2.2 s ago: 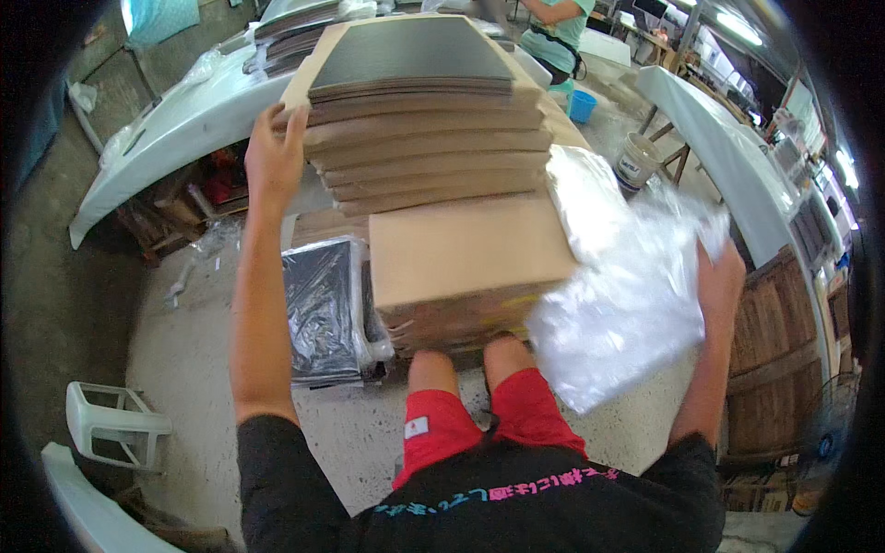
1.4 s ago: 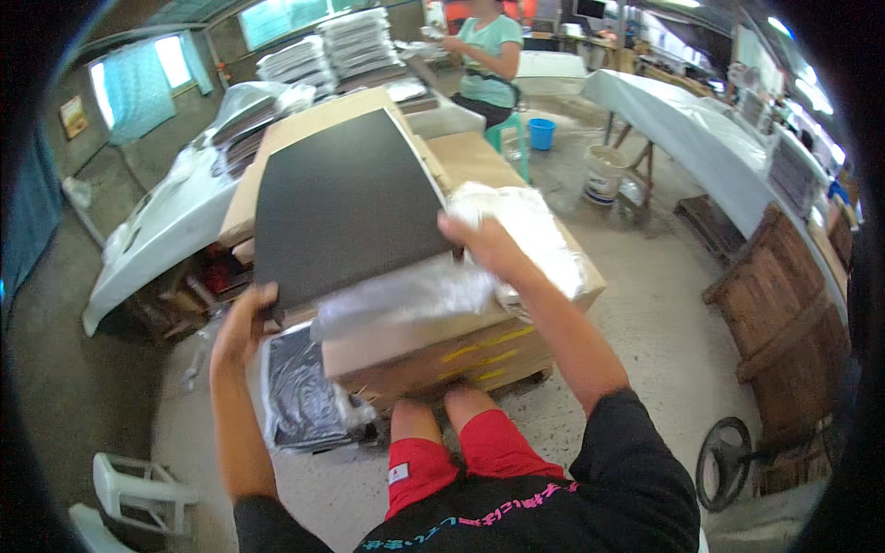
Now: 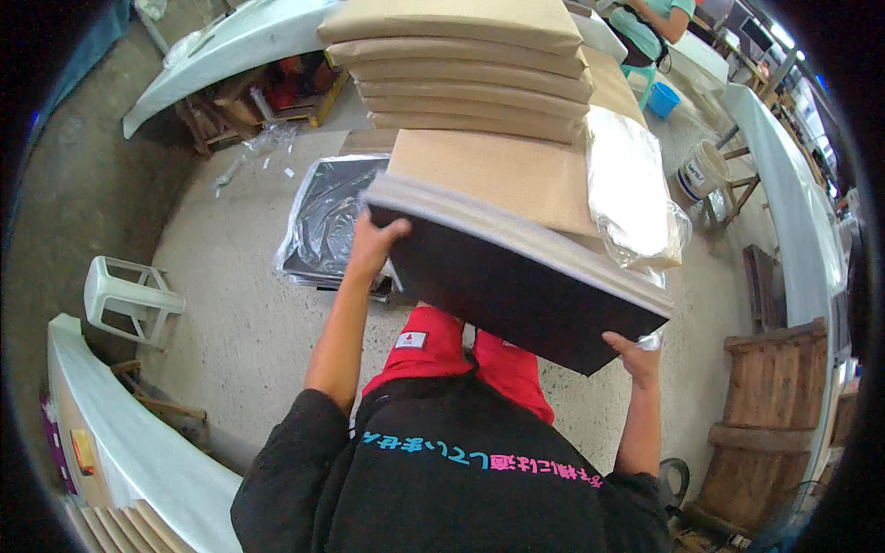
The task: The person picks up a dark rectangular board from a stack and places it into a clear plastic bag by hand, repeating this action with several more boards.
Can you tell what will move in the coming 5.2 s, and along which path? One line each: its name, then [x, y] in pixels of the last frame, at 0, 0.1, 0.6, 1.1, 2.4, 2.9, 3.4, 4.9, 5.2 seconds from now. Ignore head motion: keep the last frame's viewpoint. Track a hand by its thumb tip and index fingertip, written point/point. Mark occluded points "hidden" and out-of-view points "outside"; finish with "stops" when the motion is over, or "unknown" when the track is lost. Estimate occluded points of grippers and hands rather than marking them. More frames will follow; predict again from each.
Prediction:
thick stack of dark boards: [514, 276] [502, 302] [484, 311] [551, 310] stops
bunch of clear plastic bags: [650, 336] [606, 289] [603, 311] [638, 378] [616, 372] stops
left hand: [407, 233]/[393, 206] [397, 280]/[384, 250] [549, 357]/[567, 285] [550, 330]/[569, 283] [537, 329]/[560, 282] stops
right hand: [603, 338]/[624, 305] [594, 352]/[621, 317] [564, 360]/[585, 328] [607, 378]/[626, 358] [593, 365]/[614, 340] [592, 359]/[615, 339] [588, 360]/[609, 342] [592, 359]/[617, 332] [591, 359]/[616, 333]

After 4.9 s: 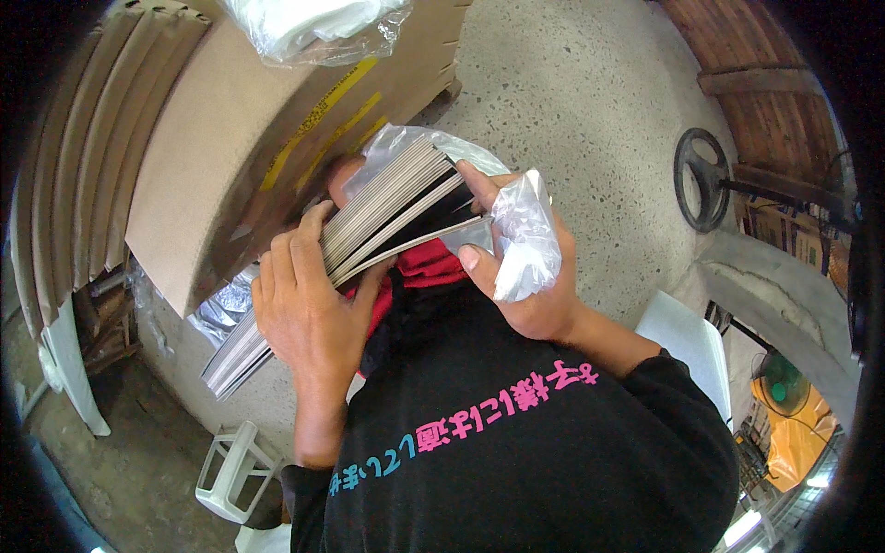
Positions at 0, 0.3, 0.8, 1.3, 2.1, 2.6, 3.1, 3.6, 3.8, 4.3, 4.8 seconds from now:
bunch of clear plastic bags: [520, 228] [522, 228] [524, 223] [516, 199] [520, 188] [522, 196] [523, 205] [528, 210] [529, 211] [529, 200] [532, 199]
right hand: [466, 251]/[470, 166] [466, 254]/[471, 168] [472, 249]/[480, 181] [467, 241]/[472, 161] [470, 228]/[472, 163] [475, 233]/[482, 177] [479, 237]/[479, 166] [483, 238]/[482, 172] [483, 237]/[482, 172] [480, 229]/[486, 159] [479, 228]/[487, 152]

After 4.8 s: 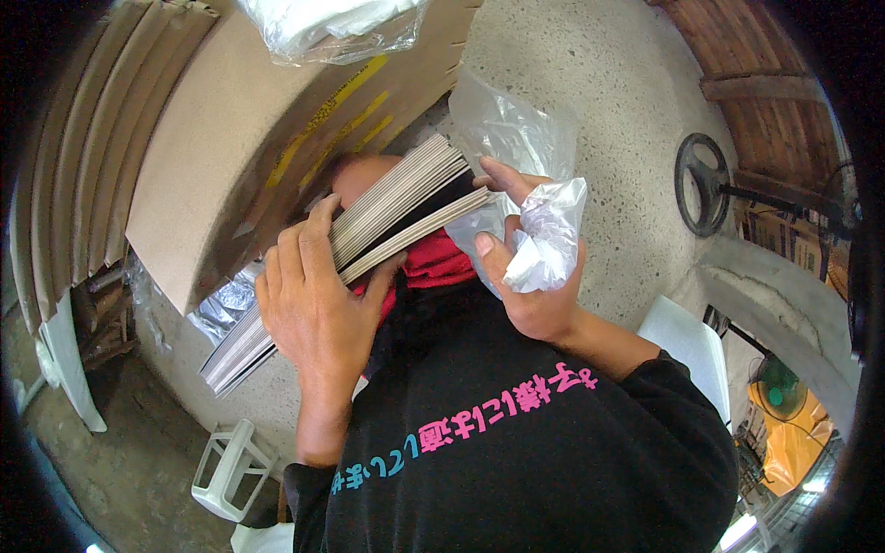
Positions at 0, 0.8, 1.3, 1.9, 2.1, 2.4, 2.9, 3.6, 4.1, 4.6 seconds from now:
thick stack of dark boards: [359, 239] [362, 239] [364, 239] [326, 228] [319, 234] [324, 310] [401, 245] [293, 253] [247, 340] [199, 328]
thin stack of dark boards: hidden hidden hidden [403, 238] [395, 233] [397, 251] [101, 340] hidden hidden hidden
bunch of clear plastic bags: [539, 210] [535, 210] [533, 210] [524, 214] [526, 214] [499, 148] [480, 156] [482, 172] [496, 182] [252, 146]
left hand: [384, 261]/[330, 196] [388, 267]/[328, 199] [389, 267]/[325, 196] [369, 282]/[352, 229] [367, 269]/[357, 239] [388, 287]/[379, 266] [99, 491]/[66, 464] unknown
right hand: [486, 238]/[496, 162] [479, 241]/[488, 163] [479, 238]/[486, 166] [462, 242]/[483, 198] [470, 239]/[486, 200] [457, 180]/[452, 151] [429, 129]/[439, 110] [437, 153]/[436, 119] [474, 166]/[472, 124] [192, 103]/[155, 62]

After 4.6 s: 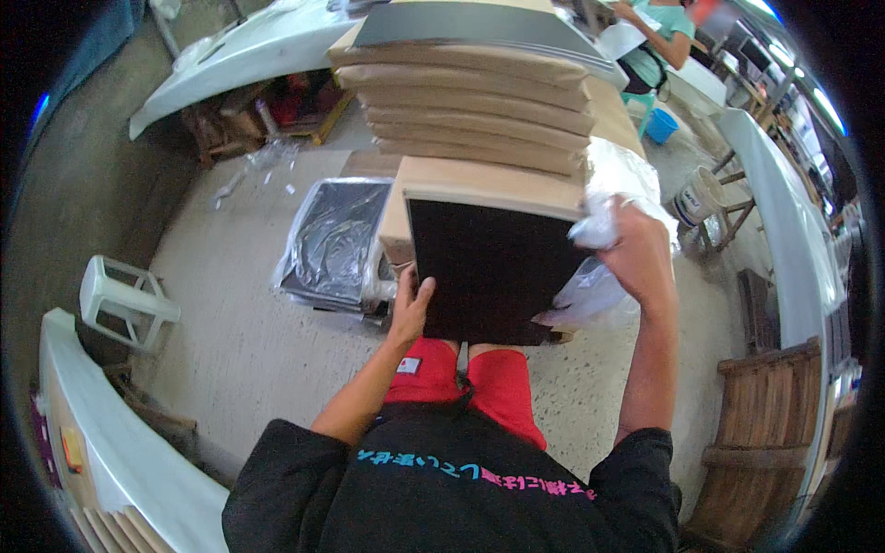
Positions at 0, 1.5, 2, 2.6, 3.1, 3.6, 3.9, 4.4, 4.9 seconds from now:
thick stack of dark boards: [487, 268] [502, 216] stops
bunch of clear plastic bags: [592, 270] [491, 339] [488, 333] [484, 339] [485, 337] [504, 342] [497, 334] [481, 332] [501, 342]
left hand: [434, 283]/[430, 270] [510, 285]/[504, 284] [509, 286]/[506, 280] [512, 308]/[509, 293] [508, 279]/[507, 284] [509, 303]/[510, 320] [495, 270]/[497, 291] [488, 282]/[489, 289] [487, 327]/[480, 317]
right hand: [600, 234]/[615, 211] [544, 295]/[528, 286] [536, 289]/[536, 275] [529, 296]/[534, 279] [546, 296]/[545, 281] [581, 308]/[573, 299] [555, 310]/[556, 286] [554, 299]/[542, 288] [588, 314]/[573, 306]

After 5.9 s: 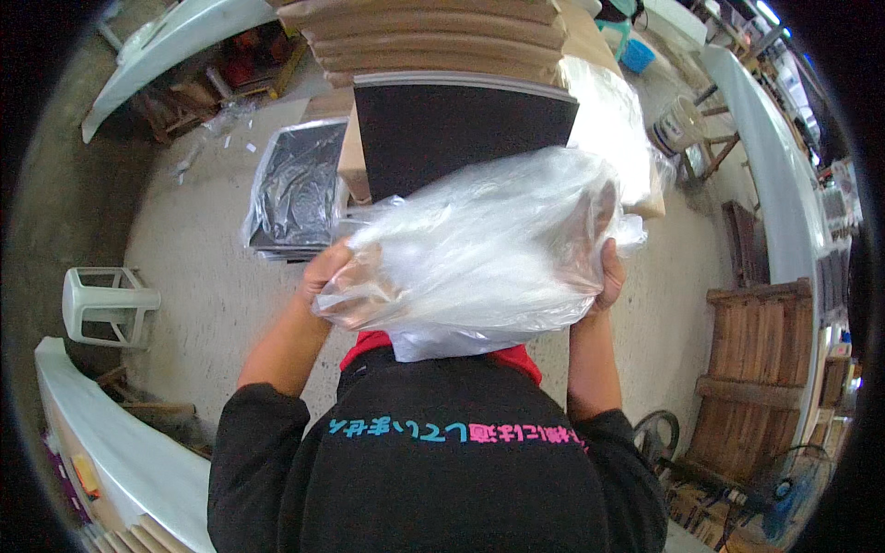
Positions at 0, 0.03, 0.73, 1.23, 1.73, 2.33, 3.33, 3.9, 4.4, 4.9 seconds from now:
bunch of clear plastic bags: [477, 297] [475, 298] [513, 319] [499, 340] [615, 251] [479, 239] [545, 288] [567, 271] [599, 246] [517, 289]
dark board with white back: hidden hidden [474, 228] [458, 236] [461, 369] stops
clear plastic bag: [470, 246] [469, 249] [468, 257] [458, 236] [472, 373] stops
clear plastic bag: hidden hidden hidden hidden hidden hidden [449, 247] [493, 266] [463, 119] [450, 175]
left hand: [346, 268]/[375, 253] [348, 272]/[376, 258] [358, 242]/[371, 214] [377, 282]/[382, 284] [376, 207]/[370, 200] [453, 185]/[452, 196] [372, 208]/[396, 212] [400, 260]/[414, 254] [344, 132]/[361, 86] [353, 224]/[365, 220]
right hand: [634, 241]/[594, 204] [627, 240]/[592, 204] [599, 236]/[607, 212] [523, 281]/[518, 282] [644, 219]/[625, 179] [496, 194]/[489, 185] [542, 235]/[534, 229] [593, 232]/[573, 211] [569, 138]/[568, 108] [539, 231]/[533, 231]

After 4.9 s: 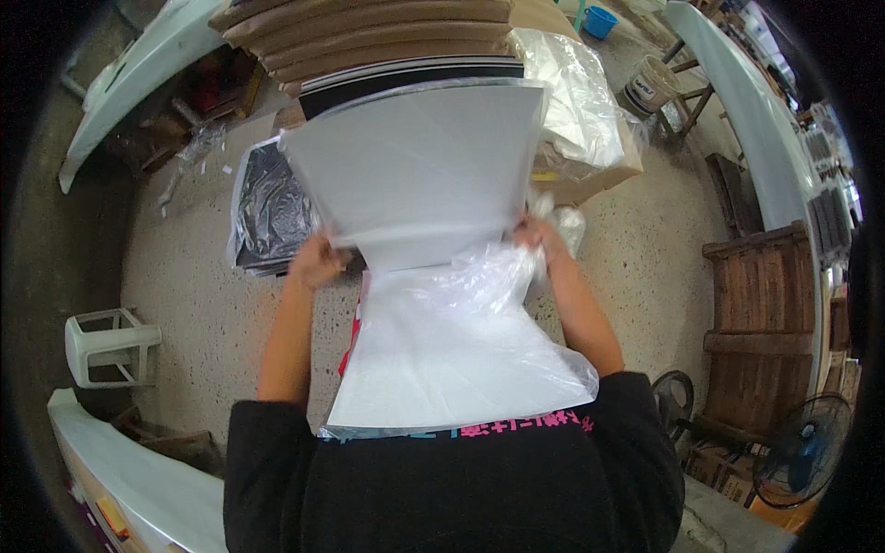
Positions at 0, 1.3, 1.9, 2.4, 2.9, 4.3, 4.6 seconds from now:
bunch of clear plastic bags: [505, 270] [446, 178] [472, 152] [431, 186] [415, 153] [460, 206] [464, 209]
dark board with white back: [422, 173] [443, 355] stops
clear plastic bag: [419, 166] [449, 358] stops
left hand: [331, 229]/[342, 224] [428, 169]/[430, 161] [378, 175]/[375, 158] [390, 162]/[381, 149] [473, 208]/[477, 156] [462, 226]/[449, 180] [479, 273]/[470, 269]
right hand: [518, 208]/[513, 210] [491, 123]/[468, 101] [523, 96]/[517, 92] [490, 115]/[489, 102] [505, 123]/[479, 108] [512, 166]/[507, 150] [496, 175]/[492, 148]

